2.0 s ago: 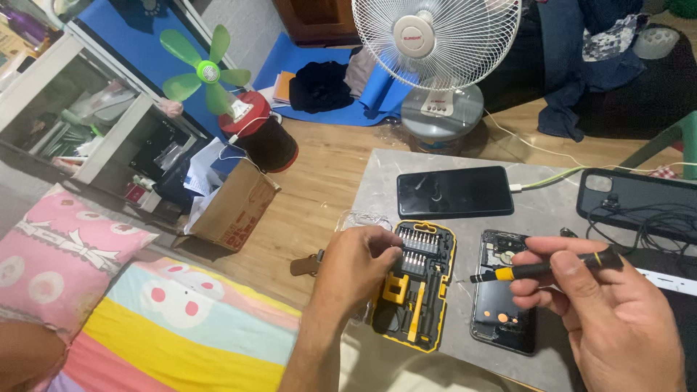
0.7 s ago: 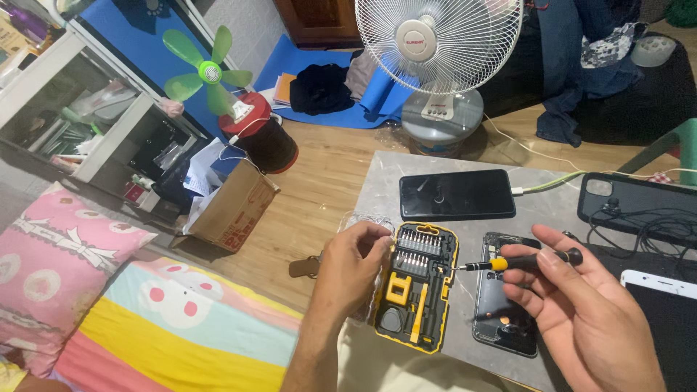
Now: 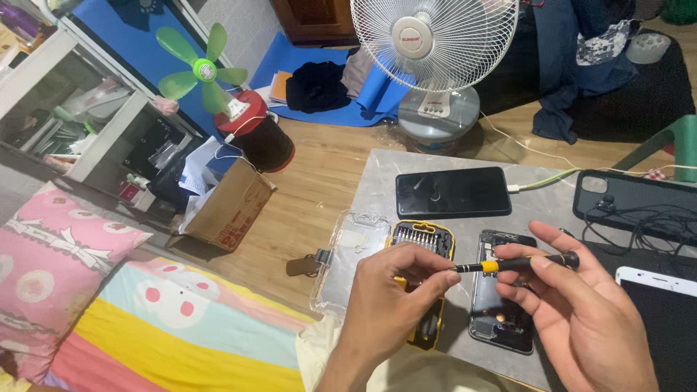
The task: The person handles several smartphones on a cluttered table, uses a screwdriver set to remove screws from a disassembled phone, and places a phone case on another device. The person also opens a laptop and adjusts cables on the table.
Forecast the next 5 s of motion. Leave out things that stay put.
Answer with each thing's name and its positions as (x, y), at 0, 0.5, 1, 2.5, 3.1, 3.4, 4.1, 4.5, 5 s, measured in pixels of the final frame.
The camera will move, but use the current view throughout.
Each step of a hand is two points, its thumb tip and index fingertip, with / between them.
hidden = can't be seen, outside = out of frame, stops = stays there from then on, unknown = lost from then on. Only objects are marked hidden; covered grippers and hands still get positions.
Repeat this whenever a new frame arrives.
black and yellow precision screwdriver: (516, 264) (534, 250) (554, 312) (537, 318) (558, 311) (526, 316) (516, 317) (489, 318) (505, 312)
small silver screwdriver bit: (450, 269) (458, 265) (497, 322) (493, 328) (505, 319) (478, 326) (472, 327) stops
left hand: (455, 278)/(449, 271) (461, 273)/(452, 267) (468, 339)/(463, 308) (475, 348)/(472, 320) (470, 344)/(461, 312) (466, 343)/(458, 309) (464, 340)/(459, 312) (469, 343)/(465, 320) (470, 346)/(465, 317)
right hand: (547, 259)/(536, 233) (565, 240)/(548, 226) (548, 319)/(551, 292) (534, 326)/(536, 299) (567, 320)/(574, 276) (530, 331)/(536, 291) (519, 332)/(525, 292) (491, 334)/(504, 296) (519, 324)/(540, 287)

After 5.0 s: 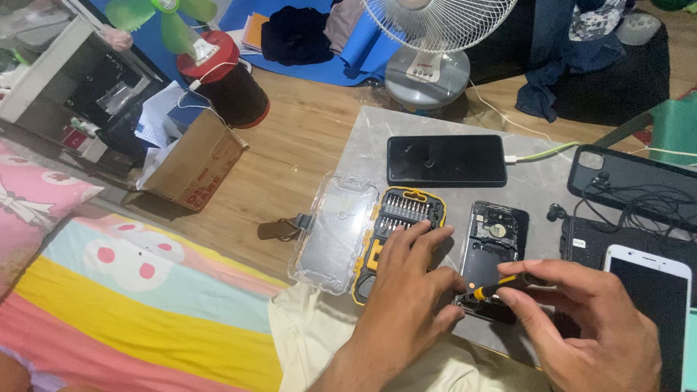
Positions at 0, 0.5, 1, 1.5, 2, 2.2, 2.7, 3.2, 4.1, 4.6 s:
black and yellow precision screwdriver: (498, 286) (491, 289) (473, 299) (486, 293) (502, 291) (502, 288) (500, 289) (477, 296) (536, 182) (541, 181)
small silver screwdriver bit: (460, 298) (456, 299) (459, 299) (462, 299) (466, 299) (464, 296) (461, 299) (470, 262) (486, 200) (489, 200)
left hand: (459, 319)/(456, 290) (458, 317)/(455, 290) (457, 313)/(458, 288) (460, 316)/(457, 289) (457, 316)/(457, 289) (457, 318)/(457, 289) (458, 317)/(458, 290) (457, 314)/(456, 288) (493, 324)/(490, 300) (488, 316)/(486, 306)
right hand: (511, 298)/(537, 262) (499, 308)/(520, 273) (484, 319)/(493, 301) (506, 306)/(514, 283) (521, 300)/(538, 268) (521, 295)/(539, 272) (517, 297)/(536, 273) (485, 320)/(498, 293) (552, 179)/(584, 153) (559, 177)/(592, 149)

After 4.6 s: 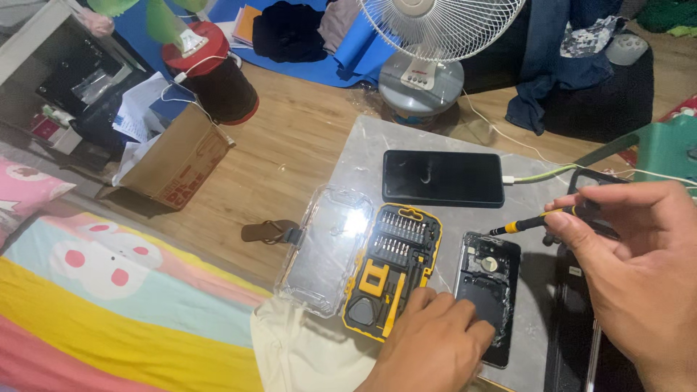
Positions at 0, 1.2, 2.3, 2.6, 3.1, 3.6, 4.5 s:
black and yellow precision screwdriver: (540, 220) (524, 225) (526, 219) (529, 220) (525, 215) (520, 218) (508, 221)
left hand: (476, 351)/(475, 340) (488, 343)/(475, 277) (477, 343)/(471, 279) stops
right hand: (559, 218)/(596, 191) (541, 220)/(563, 196) (554, 218)/(546, 196) (548, 222)/(547, 199) (545, 215)/(546, 194) (543, 216)/(542, 194) (526, 218)/(534, 199)

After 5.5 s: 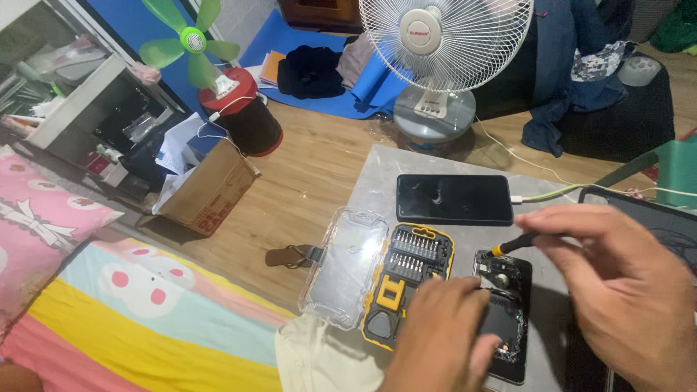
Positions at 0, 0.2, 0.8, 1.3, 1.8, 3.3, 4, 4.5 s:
black and yellow precision screwdriver: (517, 243) (534, 252) (531, 274) (547, 272) (499, 288) (454, 281) (470, 279) (471, 282)
small silver screwdriver bit: (482, 257) (468, 271) (458, 296) (445, 307) (405, 279) (394, 262) (403, 274) (403, 288)
left hand: (493, 348)/(484, 295) (458, 300)/(442, 274) (461, 304)/(453, 297) (444, 316)/(433, 317) (393, 285)/(395, 276) (389, 265)/(381, 263) (392, 276)/(383, 271) (391, 293)/(386, 276)
right hand: (547, 245)/(537, 227) (587, 242)/(594, 220) (585, 264)/(590, 238) (587, 262)/(578, 244) (463, 288)/(461, 276) (439, 290)/(442, 281) (437, 285)/(436, 287) (442, 287)/(436, 288)

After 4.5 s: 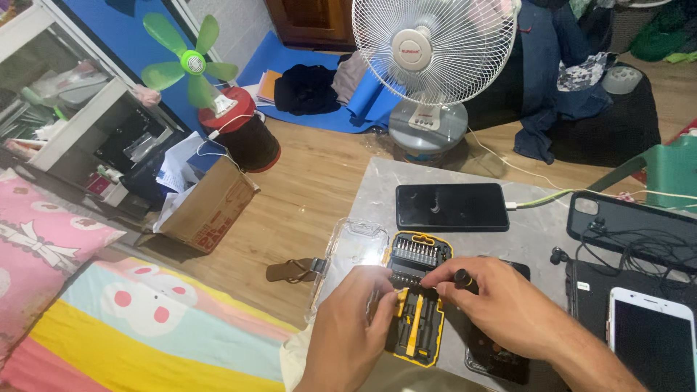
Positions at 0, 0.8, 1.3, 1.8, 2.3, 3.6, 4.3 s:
black and yellow precision screwdriver: (466, 282) (445, 250) (416, 247) (408, 251) hidden (420, 248) (460, 238)
small silver screwdriver bit: (401, 290) (407, 298) (405, 302) (404, 302) (403, 299) (405, 304) (418, 292)
left hand: (390, 295)/(384, 279) (395, 304)/(388, 294) (394, 307)/(387, 297) (393, 306)/(386, 300) (393, 306)/(386, 297) (396, 308)/(388, 304) (410, 298)/(400, 292)
right hand: (439, 288)/(433, 290) (428, 266)/(431, 264) (393, 258)/(395, 255) (392, 265)/(393, 259) (408, 270)/(392, 261) (424, 261)/(400, 241) (452, 252)/(448, 233)

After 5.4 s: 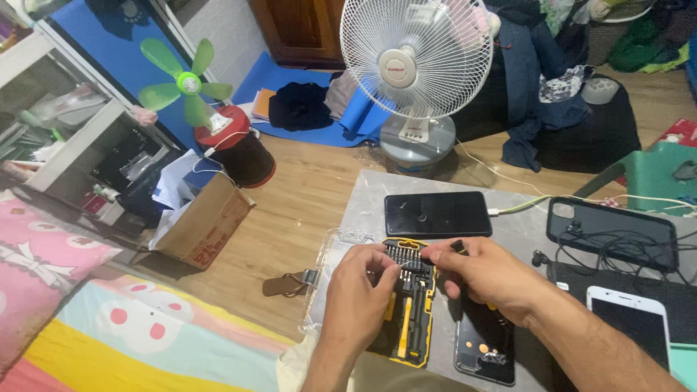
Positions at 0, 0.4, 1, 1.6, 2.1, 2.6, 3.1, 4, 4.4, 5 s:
black and yellow precision screwdriver: (475, 278) (464, 268) (481, 286) (465, 274) (464, 273) (462, 269) (459, 265) (459, 269) stops
small silver screwdriver bit: (403, 265) (405, 269) (404, 260) (388, 252) (375, 244) (376, 242) hidden hidden hidden hidden
left hand: (394, 268)/(387, 267) (396, 271)/(390, 271) (396, 265)/(391, 265) (376, 259)/(375, 258) (368, 249)/(381, 236) (371, 247)/(369, 242) (371, 253)/(371, 245) (384, 242)/(386, 237) (383, 247)/(388, 242) (378, 269)/(390, 253)
right hand: (430, 251)/(419, 259) (431, 259)/(427, 260) (440, 258)/(426, 264) (434, 266)/(428, 269) (432, 266)/(428, 270) (431, 265)/(423, 259) (431, 264)/(429, 264) (428, 267)/(424, 263) (430, 268)/(427, 263) (427, 269)/(427, 268)

